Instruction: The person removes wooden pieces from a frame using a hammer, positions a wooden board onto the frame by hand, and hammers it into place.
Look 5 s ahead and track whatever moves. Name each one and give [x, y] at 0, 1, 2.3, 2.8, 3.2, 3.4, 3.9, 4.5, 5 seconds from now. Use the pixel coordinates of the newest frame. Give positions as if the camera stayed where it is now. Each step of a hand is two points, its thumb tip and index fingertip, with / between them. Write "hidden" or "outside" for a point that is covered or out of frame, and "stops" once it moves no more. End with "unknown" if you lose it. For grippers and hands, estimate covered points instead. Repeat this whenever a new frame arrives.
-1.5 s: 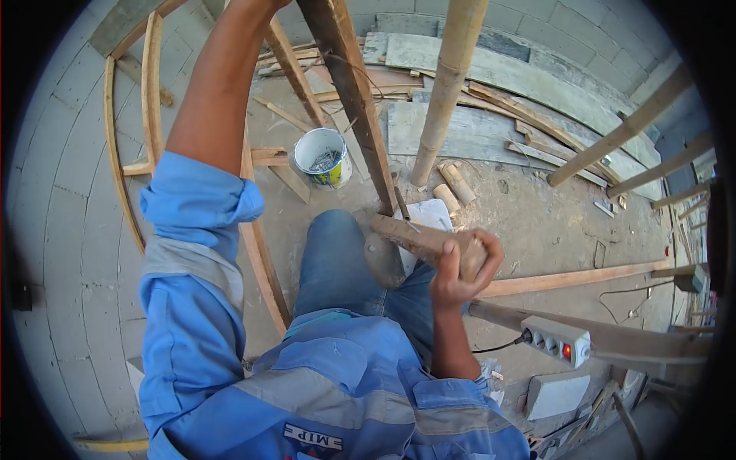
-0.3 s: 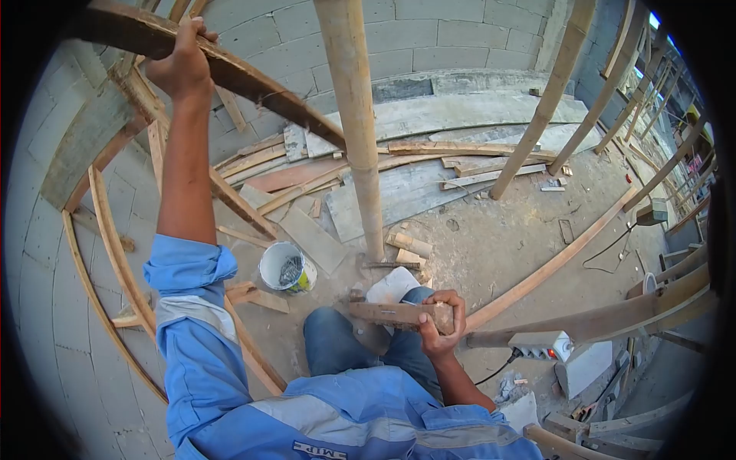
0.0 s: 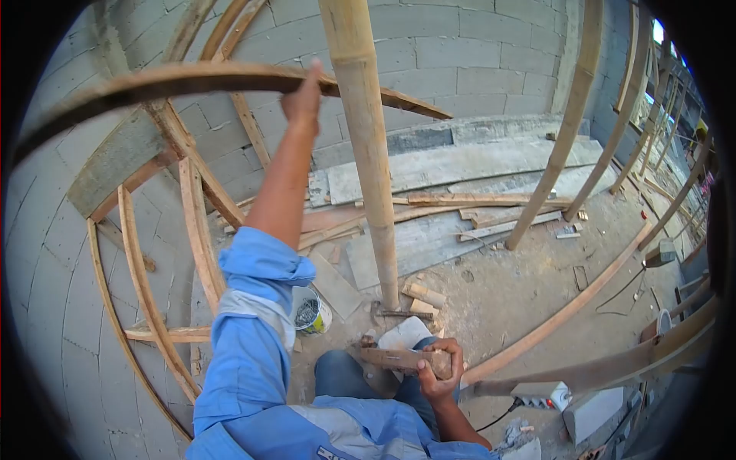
long dark wooden beam with nails: [270, 78] [321, 108] [365, 176] stops
short wooden post: [408, 361] [419, 319] [320, 339] [304, 366] [298, 378] [299, 379] [292, 386] [289, 359] [285, 358]
claw hammer: [399, 313] [399, 313] [399, 313] [399, 313] [399, 313] [383, 314] [390, 312] [362, 336] [366, 346]
small dark wood scrap: [368, 340] hidden hidden [348, 354] [353, 342] [351, 347] [338, 348] [317, 354] [306, 356]
left hand: [319, 64]/[308, 82] [431, 96]/[425, 94] [335, 329]/[308, 306] [297, 366]/[274, 346] [281, 392]/[259, 374] [281, 394]/[262, 377] [278, 404]/[260, 390] [296, 352]/[275, 341] [273, 337]/[262, 332]
right hand: [421, 362]/[436, 349] [431, 320]/[446, 313] [374, 316]/[376, 290] [374, 341]/[380, 331] [354, 343]/[359, 335] [377, 318]/[384, 312] [399, 314]/[402, 309] [373, 348]/[382, 346] [381, 363]/[385, 358]

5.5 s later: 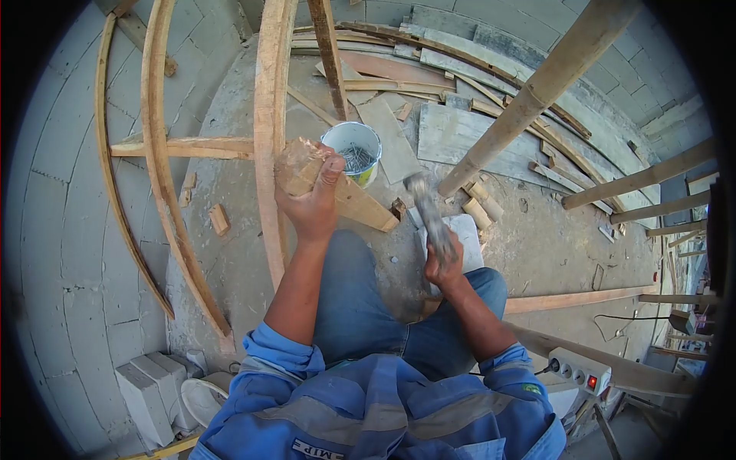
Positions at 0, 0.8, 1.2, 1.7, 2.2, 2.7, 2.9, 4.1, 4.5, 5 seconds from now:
short wooden post: [348, 199] [326, 206] [338, 200] [345, 190] [347, 203] [348, 216] [350, 223] [309, 226] [329, 236] [311, 236]
claw hammer: [429, 215] [415, 226] [417, 231] [445, 222] [428, 225] [428, 224] [420, 230] [403, 211] [417, 222] [435, 218]
small dark wood scrap: [398, 209] [395, 216] [386, 212] [392, 207] [396, 215] [396, 223] [393, 229] [382, 229] [383, 235] [393, 230]
left hand: [335, 158]/[320, 148] [302, 168]/[288, 159] [335, 166]/[321, 155] [364, 178]/[349, 161] [366, 199]/[340, 171] [346, 211]/[329, 182] [347, 218]/[329, 190] [285, 203]/[274, 189] [320, 219]/[302, 203] [297, 237]/[280, 211]
right hand: [426, 244]/[429, 231] [428, 237]/[438, 240] [419, 244]/[421, 235] [423, 238]/[429, 231] [423, 240]/[429, 234] [422, 246]/[429, 236] [427, 240]/[439, 238] [426, 232]/[436, 237] [431, 236]/[444, 239] [446, 227]/[455, 233]

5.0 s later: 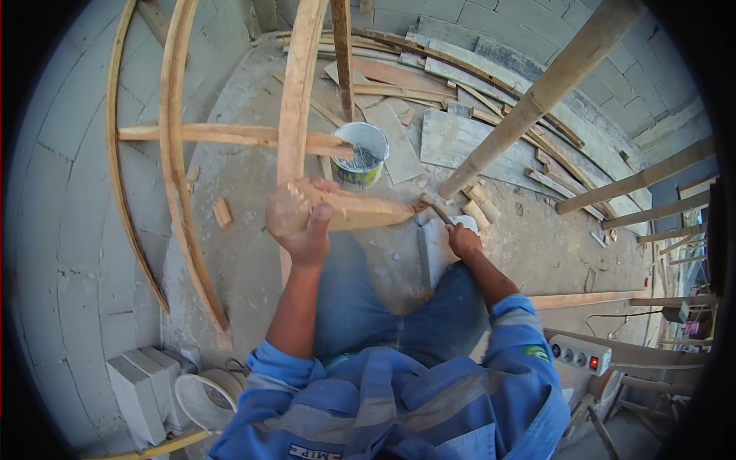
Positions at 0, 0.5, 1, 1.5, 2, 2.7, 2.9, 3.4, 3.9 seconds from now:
short wooden post: [343, 210] [357, 213] [346, 218] [353, 239] [362, 251] [336, 221] [346, 221] stops
claw hammer: [440, 214] [432, 205] [453, 215] [453, 215] [452, 214] [421, 246] [420, 241] [508, 237] [517, 243]
left hand: [332, 210]/[312, 187] [347, 207]/[325, 182] [346, 230]/[314, 205] [351, 254]/[324, 225] [358, 277]/[328, 230] [267, 193]/[269, 184] [275, 190]/[277, 182] [275, 185]/[275, 173] [277, 179]/[275, 168]
right hand: [448, 224]/[457, 231] [445, 224]/[452, 232] [405, 210]/[405, 201] [409, 151]/[420, 143] [449, 214]/[451, 213] [420, 262]/[407, 257] [412, 256]/[401, 249] [495, 241]/[483, 243] [505, 244]/[492, 245]

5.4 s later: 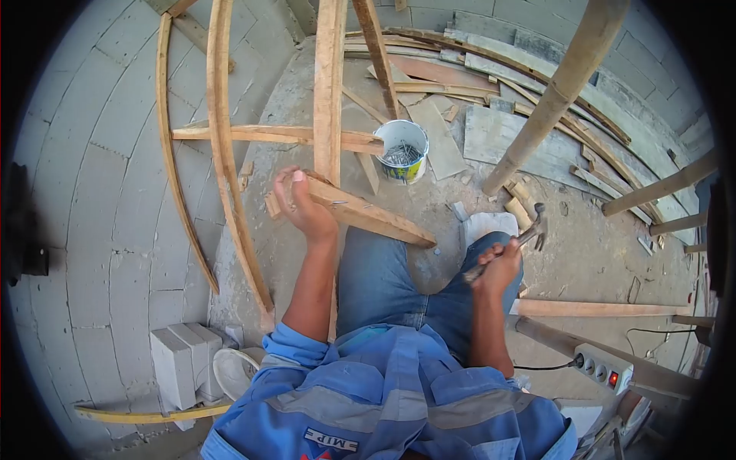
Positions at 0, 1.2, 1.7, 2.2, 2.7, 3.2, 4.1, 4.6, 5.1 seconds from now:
short wooden post: [359, 214] [367, 212] [364, 205] [380, 188] [351, 171] [358, 169] [358, 159] [376, 179] [417, 192]
claw hammer: [520, 240] [430, 240] [516, 229] [446, 245] [462, 247] [458, 247] [458, 250] [456, 251] [472, 251]
left hand: [295, 178]/[296, 169] [307, 168]/[308, 156] [315, 150]/[312, 143] [370, 164]/[339, 127] [350, 126]/[312, 115] [346, 121]/[308, 107] [349, 110]/[322, 99] [374, 157]/[344, 130] [369, 148]/[390, 137]
right hand: [517, 241]/[506, 243] [425, 261]/[425, 241] [508, 236]/[496, 219] [440, 254]/[435, 246] [453, 255]/[449, 250] [445, 256]/[442, 253] [442, 257]/[441, 260] [439, 257]/[438, 261] [455, 257]/[452, 255]

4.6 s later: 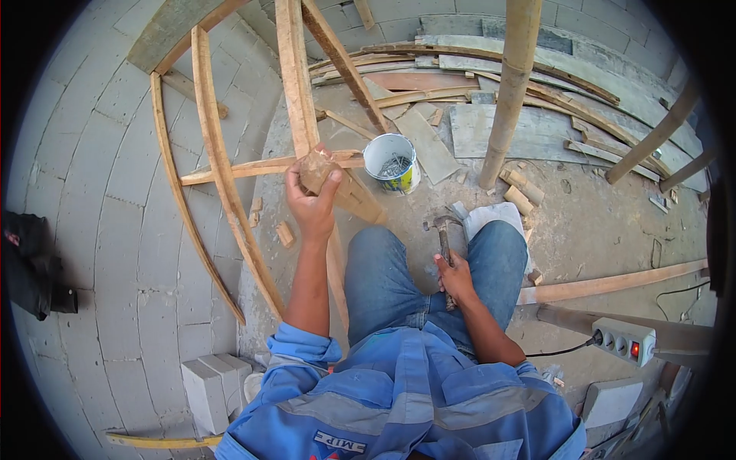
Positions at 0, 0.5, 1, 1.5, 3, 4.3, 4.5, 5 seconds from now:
short wooden post: [345, 191] [382, 195] [376, 200] [373, 202] [386, 205] [398, 212] [385, 209] [374, 216]
claw hammer: [444, 246] [457, 242] [572, 194] [477, 181] [458, 223] [449, 225] [475, 217] [517, 231]
left hand: [337, 171]/[311, 154] [330, 165]/[349, 152] [330, 147]/[338, 143] [324, 155]/[336, 150] [332, 155]/[346, 150] [341, 160]/[358, 155] [334, 164]/[351, 160] [337, 158]/[347, 151]
right hand: [435, 255]/[437, 260] [448, 253]/[448, 252] [553, 227]/[560, 191] [469, 227]/[485, 199] [454, 252]/[464, 230] [457, 260]/[463, 235] [478, 242]/[480, 229] [514, 241]/[519, 232]

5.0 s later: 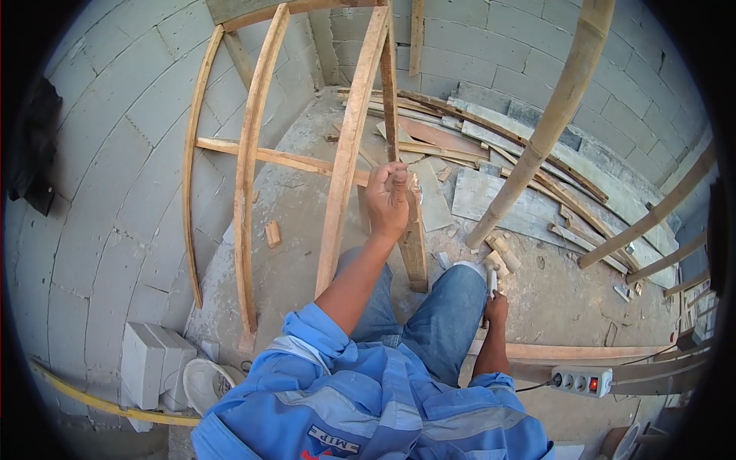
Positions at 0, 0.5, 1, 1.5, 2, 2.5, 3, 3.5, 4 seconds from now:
short wooden post: [411, 230] [421, 208] [388, 194] [360, 173] [358, 164] [358, 163] [353, 162] [355, 159] [362, 152]
left hand: [404, 172]/[402, 171] [411, 189]/[405, 171] [333, 171]/[346, 180] [340, 164]/[348, 171] [336, 159]/[344, 169] [341, 158]/[351, 164] [342, 161]/[349, 164] [344, 153]/[351, 153] [348, 146]/[352, 149]
right hand: [489, 295]/[495, 289] [405, 225]/[436, 195] [373, 211]/[396, 179] [347, 191]/[368, 162] [347, 181]/[364, 153] [348, 184]/[363, 155] [342, 184]/[358, 155] [348, 182]/[365, 148] [351, 176]/[369, 143]

